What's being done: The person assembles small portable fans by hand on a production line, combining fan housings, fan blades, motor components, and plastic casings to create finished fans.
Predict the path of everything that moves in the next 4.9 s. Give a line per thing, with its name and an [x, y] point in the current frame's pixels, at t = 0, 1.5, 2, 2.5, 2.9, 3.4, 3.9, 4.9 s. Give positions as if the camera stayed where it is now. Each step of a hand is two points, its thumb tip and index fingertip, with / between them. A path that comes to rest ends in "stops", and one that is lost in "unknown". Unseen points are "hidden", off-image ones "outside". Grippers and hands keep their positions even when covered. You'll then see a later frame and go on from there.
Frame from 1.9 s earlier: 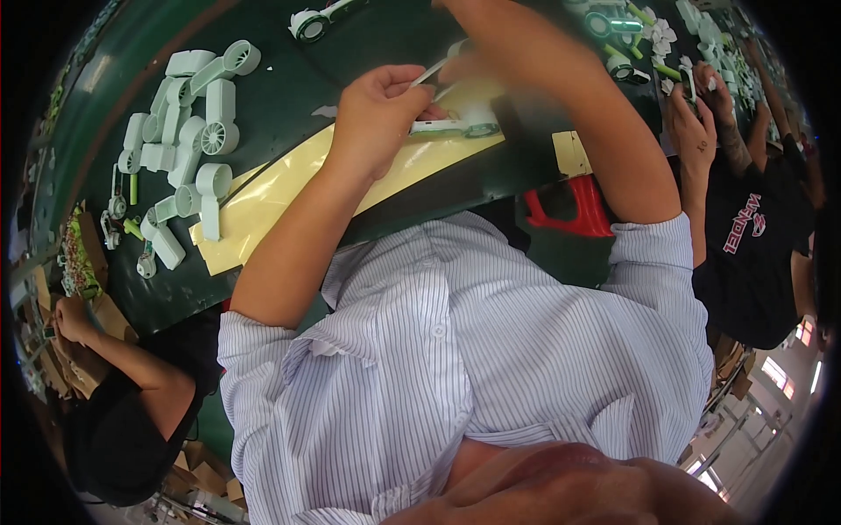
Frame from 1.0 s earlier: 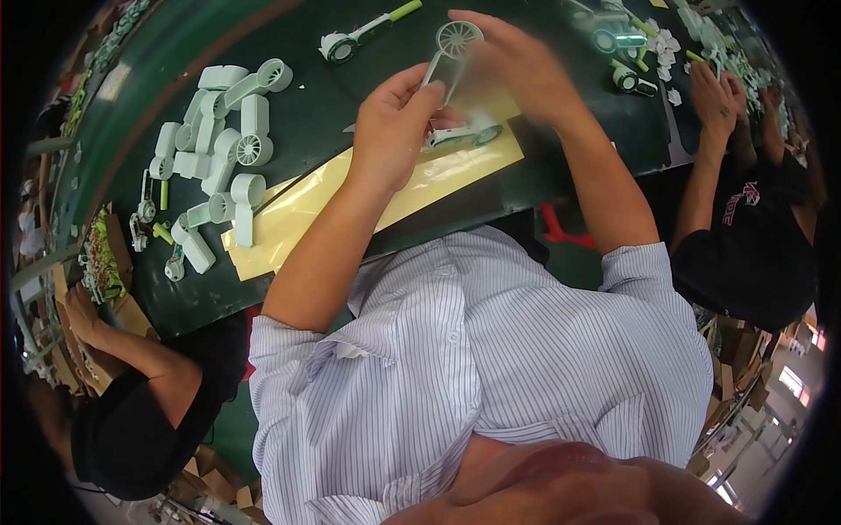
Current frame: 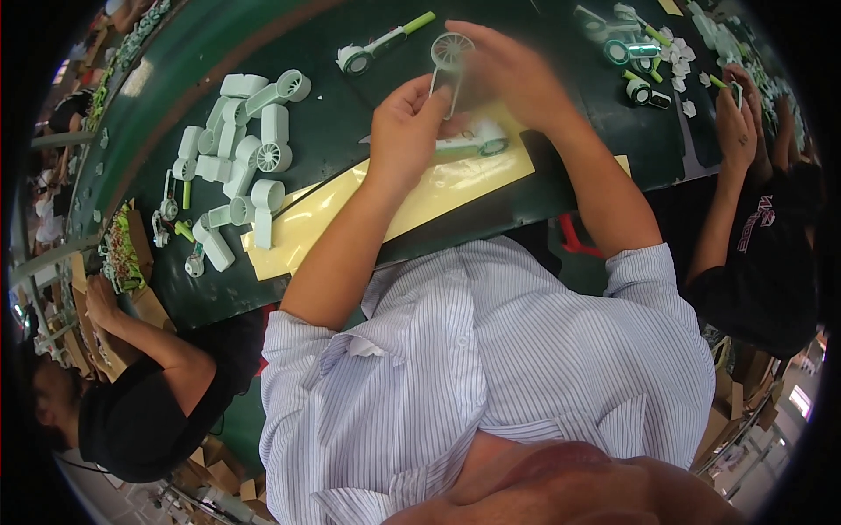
mint fan housing with round grille: [448, 66] [378, 61] [392, 67] [403, 88] [403, 89] [396, 115] [394, 97] [407, 96]
fan motor faceplate with blades and green battery: [473, 142] [459, 41] [479, 47] [472, 49] [488, 50] [482, 52] [477, 65] [468, 62]
left hand: [446, 90]/[453, 78] [391, 77]/[381, 51] [413, 89]/[397, 56] [437, 109]/[416, 70] [439, 108]/[419, 74] [436, 141]/[419, 100] [433, 125]/[415, 84] [440, 121]/[416, 82]
right hand: [466, 59]/[450, 30] [466, 62]/[447, 44] [481, 70]/[466, 38] [482, 78]/[466, 53] [495, 79]/[479, 55] [485, 84]/[468, 61] [487, 97]/[474, 67] [481, 99]/[478, 60]

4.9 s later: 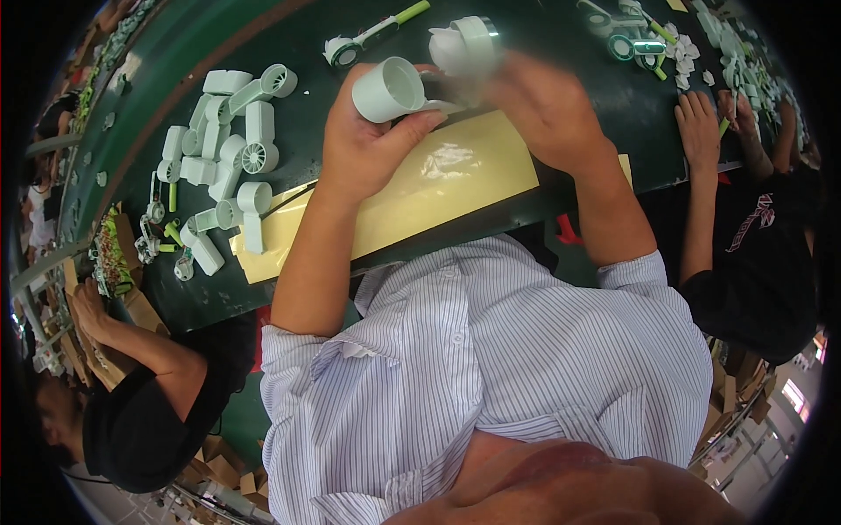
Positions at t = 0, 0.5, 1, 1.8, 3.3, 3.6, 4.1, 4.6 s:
mint fan housing with round grille: [399, 92] [396, 87] [402, 83] [397, 93] [436, 105] [430, 109] [451, 117] [783, 378]
fan motor faceplate with blades and green battery: [467, 55] [463, 56] [447, 64] [400, 100] [428, 125] [426, 106] [453, 105] [750, 467]
left hand: [436, 119]/[410, 77] [431, 116]/[407, 72] [433, 116]/[411, 66] [398, 83]/[384, 53] [443, 139]/[425, 83] [413, 83]/[419, 85] [353, 53]/[412, 100] [429, 83]/[430, 121]
right hand: [480, 97]/[477, 54] [481, 93]/[475, 51] [468, 100]/[463, 57] [437, 114]/[433, 64] [469, 137]/[462, 88] [456, 118]/[459, 117] [466, 130]/[437, 142] [681, 446]/[815, 286]

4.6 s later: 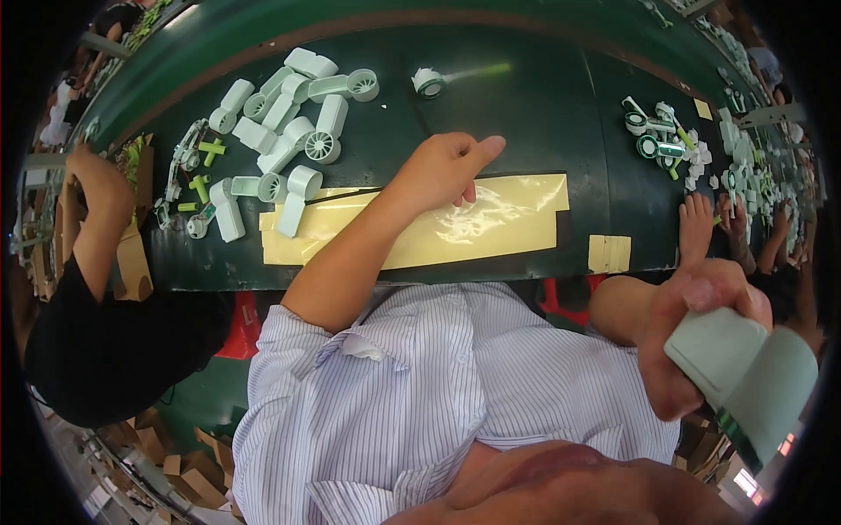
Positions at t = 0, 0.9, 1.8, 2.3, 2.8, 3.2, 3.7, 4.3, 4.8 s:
mint fan housing with round grille: [746, 374] outside outside outside outside hidden hidden hidden hidden
fan motor faceplate with blades and green battery: [733, 430] outside hidden hidden hidden hidden hidden hidden hidden
mint fan housing with round grille: [344, 87] [344, 87] [344, 87] [344, 87] [348, 62] [351, 42] [434, 83] [434, 89] [447, 94]
fan motor faceplate with blades and green battery: hidden hidden outside [590, 25] [541, 123] [520, 149] [487, 183] [514, 181] [520, 176]
fan motor faceplate with blades and green battery: hidden hidden hidden hidden [538, 63] [553, 71] stops
left hand: [500, 137]/[484, 168] [493, 221]/[491, 183] [489, 224]/[495, 196] [490, 221]/[496, 195] [387, 98]/[383, 72] [355, 62]/[343, 38] [471, 109]/[471, 88] [487, 102]/[472, 83] [482, 83]/[472, 80]
right hand: [674, 434]/[764, 306] outside outside [598, 3]/outside [559, 80]/[547, 76] [537, 108]/[520, 89] [520, 126]/[509, 120] [505, 129]/[500, 97] [525, 131]/[527, 112]

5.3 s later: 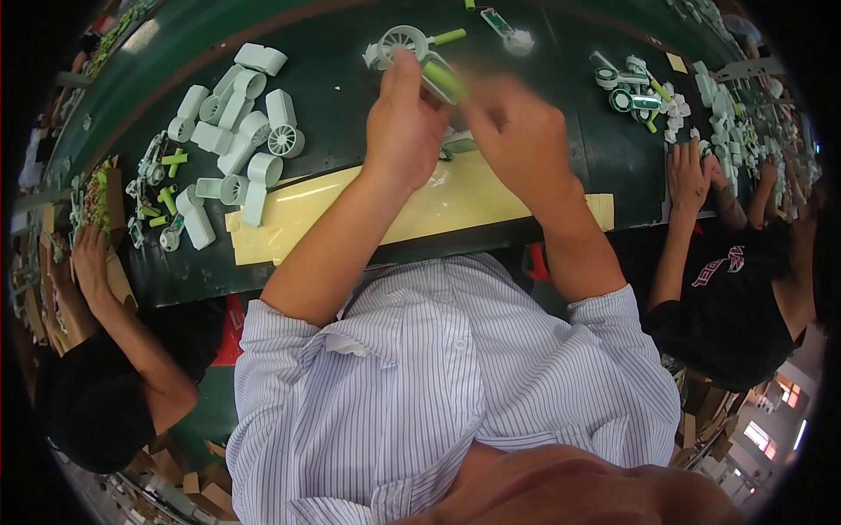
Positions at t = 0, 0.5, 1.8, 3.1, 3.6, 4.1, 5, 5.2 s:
mint fan housing with round grille: [419, 60] [417, 60] [477, 111] [473, 122] [480, 121] [476, 120] [471, 120] [473, 112]
fan motor faceplate with blades and green battery: [455, 142] [458, 142] [472, 205] [489, 195] stops
left hand: [404, 55]/[429, 57] [445, 86]/[428, 59] [468, 144]/[469, 129] [470, 142]/[470, 124] [462, 138]/[468, 124] [464, 141]/[469, 121] [458, 137]/[463, 118] [457, 133]/[465, 119]
right hand: [467, 103]/[477, 92] [473, 98]/[478, 75] [539, 198]/[535, 180] [495, 128]/[489, 119] [497, 139]/[490, 130] [489, 130]/[501, 118] [478, 121]/[490, 97] [484, 114]/[485, 95]

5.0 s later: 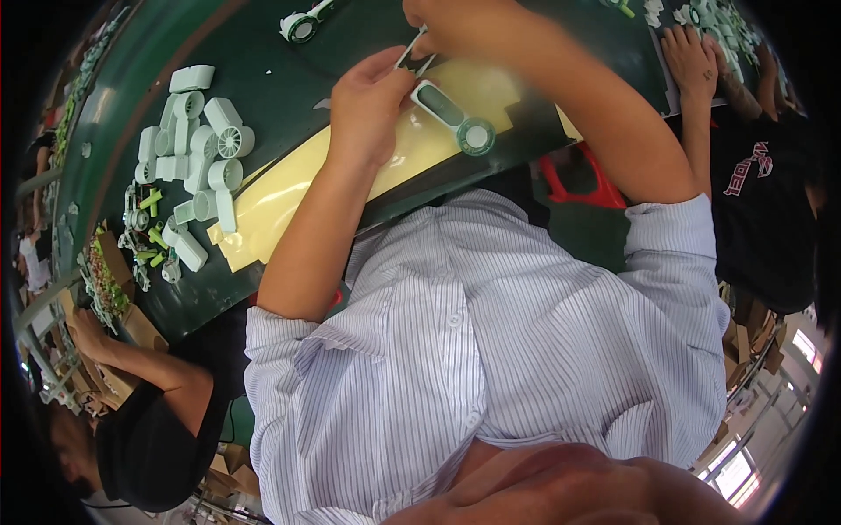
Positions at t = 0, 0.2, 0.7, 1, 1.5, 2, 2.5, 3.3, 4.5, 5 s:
mint fan housing with round grille: [418, 52] [422, 50] [422, 31] [412, 24] [309, 4] [179, 64] [259, 41] [288, 50] [302, 43] [371, 46]
fan motor faceplate with blades and green battery: [455, 118] [455, 118] [455, 118] [455, 118] [412, 91] outside outside [387, 8] [296, 47] [356, 69]
left hand: [407, 74]/[410, 54] [403, 71]/[410, 54] [411, 68]/[416, 59] [404, 60]/[410, 47] [369, 43]/[361, 9] [309, 41]/[332, 24] [362, 47]/[344, 41] [379, 60]/[350, 43] [336, 46]/[314, 21] [393, 89]/[356, 24]
right hand: [424, 51]/[428, 22] [425, 41]/[421, 21] [431, 18]/[416, 2] [427, 14]/outside [436, 73]/[398, 106] [420, 20]/[394, 25] [410, 34]/[392, 11] [415, 55]/[399, 26] [405, 55]/[390, 18] [434, 71]/[414, 17]

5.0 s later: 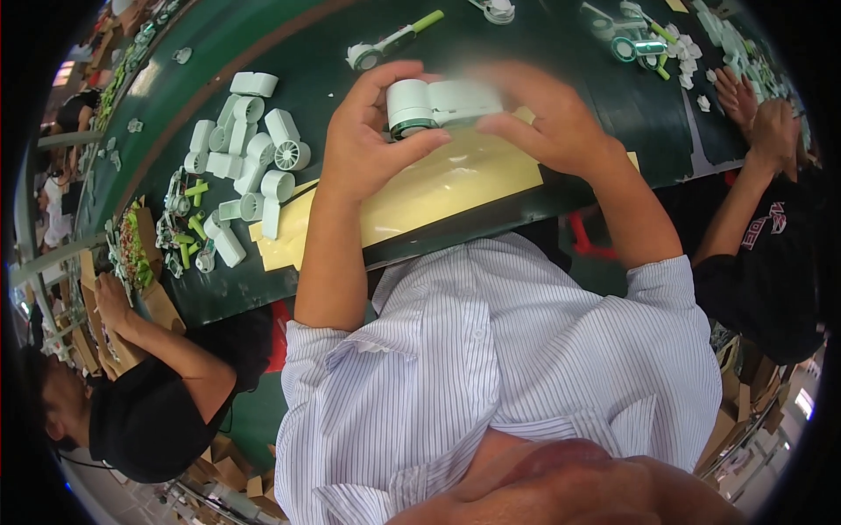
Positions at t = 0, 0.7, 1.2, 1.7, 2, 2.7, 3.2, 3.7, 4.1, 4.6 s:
mint fan housing with round grille: [442, 102] [460, 107] [453, 154] [729, 252] [787, 335] outside outside stops
fan motor faceplate with blades and green battery: [434, 126] [454, 129] [453, 140] [737, 331] [773, 429] outside outside outside hidden hidden
fan motor faceplate with blades and green battery: hidden hidden hidden outside outside outside outside outside outside [462, 19]
fan motor faceplate with blades and green battery: hidden hidden hidden hidden hidden outside outside outside outside [427, 52]
left hand: [447, 134]/[421, 68] [460, 137]/[444, 85] [385, 70]/[438, 101] [381, 69]/[426, 91] [408, 79]/[435, 100] [470, 144]/[460, 127] [474, 143]/[465, 127] [480, 143]/[474, 125] [469, 157]/[450, 111] [450, 155]/[436, 106]
right hand: [484, 123]/[473, 70] [491, 128]/[484, 82] [468, 139]/[439, 168] [559, 220]/[569, 145] [639, 300]/[680, 127] outside outside outside outside outside

